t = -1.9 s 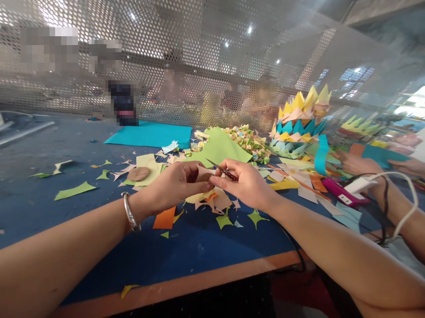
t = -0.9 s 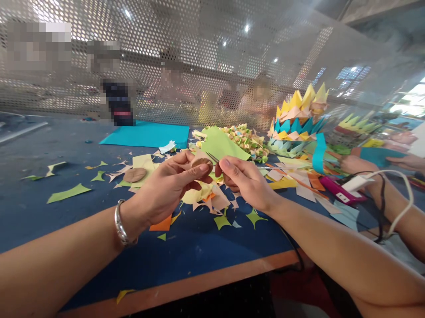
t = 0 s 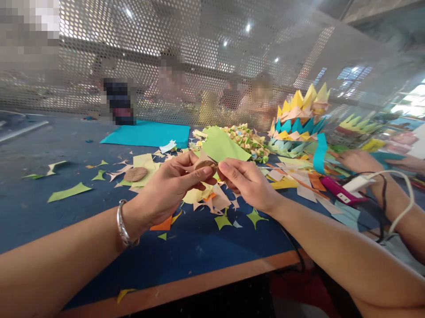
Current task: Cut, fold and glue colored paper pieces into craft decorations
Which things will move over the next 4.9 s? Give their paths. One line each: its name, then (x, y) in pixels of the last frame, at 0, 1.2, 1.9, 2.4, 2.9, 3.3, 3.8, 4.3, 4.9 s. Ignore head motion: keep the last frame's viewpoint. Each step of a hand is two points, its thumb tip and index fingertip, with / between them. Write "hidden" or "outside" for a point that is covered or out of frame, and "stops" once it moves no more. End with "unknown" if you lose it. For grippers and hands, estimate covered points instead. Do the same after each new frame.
small dark thread snips: (217, 165) (217, 169) (216, 171) hidden hidden hidden hidden (225, 177) (229, 165)
brown cardboard circle template: (204, 165) (203, 166) (203, 169) (203, 172) (204, 175) (203, 176) (202, 176) (202, 178) (210, 171)
pale pink paper circle: (202, 160) (201, 161) (198, 163) (198, 167) (199, 170) (200, 171) (202, 171) (207, 173) (206, 166)
left hand: (216, 170)/(204, 174) (212, 169)/(207, 175) (212, 173)/(206, 178) (212, 177)/(204, 181) (212, 179)/(206, 184) (212, 181)/(206, 187) (210, 183)/(207, 186) (214, 188)/(209, 191) (213, 169)/(209, 174)
right hand: (220, 165)/(231, 182) (219, 166)/(234, 184) (216, 168)/(234, 184) (215, 171)/(235, 184) (215, 172)/(229, 188) (214, 173)/(229, 189) (212, 173)/(228, 189) (206, 184)/(217, 184) (214, 173)/(225, 178)

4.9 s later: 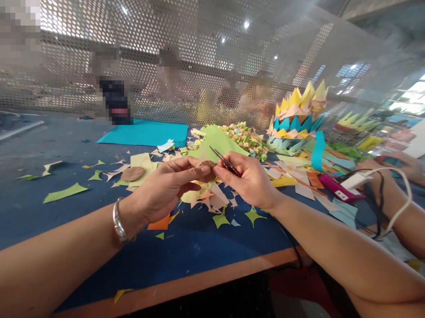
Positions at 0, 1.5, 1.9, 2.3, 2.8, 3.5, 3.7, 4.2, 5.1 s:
small dark thread snips: (226, 163) (213, 166) (213, 167) (213, 166) hidden hidden hidden hidden hidden
left hand: (210, 168)/(206, 173) (211, 170)/(204, 174) (210, 169)/(208, 173) (209, 169)/(208, 175) (210, 171)/(209, 176) (209, 174)/(209, 177) (209, 175)/(209, 178) (208, 177)/(209, 184) (208, 182)/(208, 189)
right hand: (211, 172)/(223, 177) (215, 166)/(231, 183) (215, 166)/(231, 183) (214, 166)/(233, 182) (215, 166)/(236, 181) (214, 169)/(234, 182) (215, 168)/(235, 183) (214, 170)/(233, 185) (212, 175)/(232, 187)

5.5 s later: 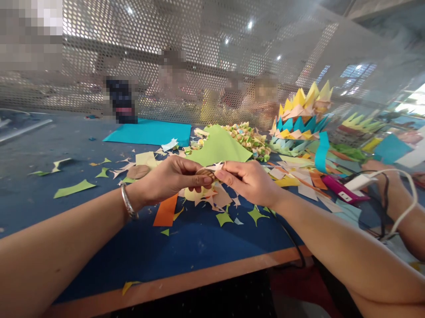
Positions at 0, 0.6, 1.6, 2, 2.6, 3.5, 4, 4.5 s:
brown cardboard circle template: (205, 174) (203, 177) (203, 180) (201, 180) (199, 184) (190, 199) (166, 190) hidden
left hand: (212, 183)/(211, 189) (209, 186)/(210, 191) (208, 189)/(214, 191) (208, 189)/(212, 192) (203, 191)/(205, 188) (190, 207)/(186, 199) (156, 197)/(170, 197) unknown
right hand: (216, 176)/(236, 187) (215, 177)/(233, 188) (214, 178)/(235, 188) (213, 178)/(233, 189) (219, 169)/(236, 181) (211, 193)/(226, 194) stops

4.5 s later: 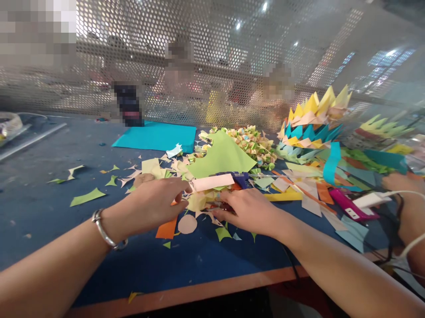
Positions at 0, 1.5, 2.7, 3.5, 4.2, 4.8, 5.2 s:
yellow paper circle: hidden (201, 185) (205, 189) (208, 190) (208, 191) (206, 193) (205, 194)
right hand: (213, 212)/(226, 208) (211, 212)/(219, 203) (214, 202)/(209, 202) (215, 195)/(219, 196) (214, 193)/(217, 188) (213, 195)/(213, 189) (212, 196)/(215, 193)

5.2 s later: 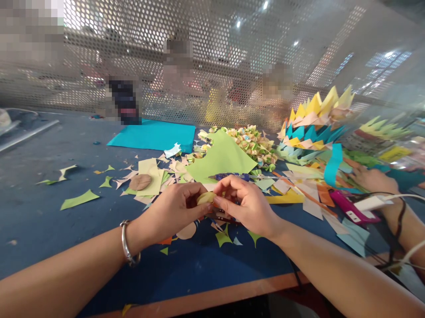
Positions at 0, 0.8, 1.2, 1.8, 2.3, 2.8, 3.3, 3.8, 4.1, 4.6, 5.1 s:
left hand: (214, 204)/(198, 212) (209, 207)/(195, 211) (213, 200)/(207, 192) (211, 199)/(206, 201) (211, 196)/(207, 197) (216, 197)/(214, 199) (218, 195)/(217, 200) (220, 199)/(214, 199) (218, 200)/(212, 200) (215, 200)/(210, 199) (215, 204)/(209, 210)
right hand: (213, 201)/(216, 197) (217, 197)/(220, 195) (215, 197)/(218, 193) (218, 196)/(218, 194) (216, 206)/(208, 201) (217, 204)/(217, 204) (217, 203)/(221, 205) (216, 201)/(220, 200) (215, 198)/(220, 194) (214, 203)/(217, 199) (214, 204)/(218, 205)

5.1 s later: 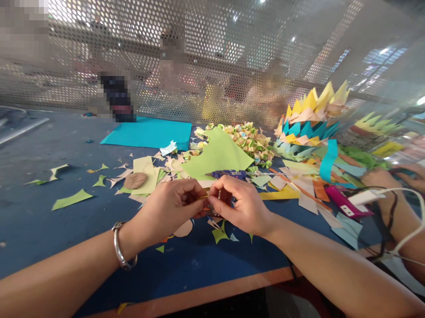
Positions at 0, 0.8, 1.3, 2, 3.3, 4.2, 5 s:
pale pink paper circle: (183, 228) (183, 228) (183, 228) (183, 228) (183, 228) (182, 228) (196, 193)
yellow paper circle: (204, 197) (204, 202) (203, 203) (205, 203) (203, 204) (202, 224) (202, 213)
left hand: (210, 202)/(204, 208) (212, 207)/(203, 215) (214, 208)/(199, 218) (211, 209)/(202, 217) (209, 212)/(196, 219) (184, 221)/(179, 222) (200, 192)/(198, 195)
right hand: (209, 201)/(214, 202) (209, 205)/(214, 205) (208, 204)/(212, 203) (210, 201)/(215, 203) (207, 208)/(211, 207) (208, 221)/(210, 225) (207, 209)/(208, 209)

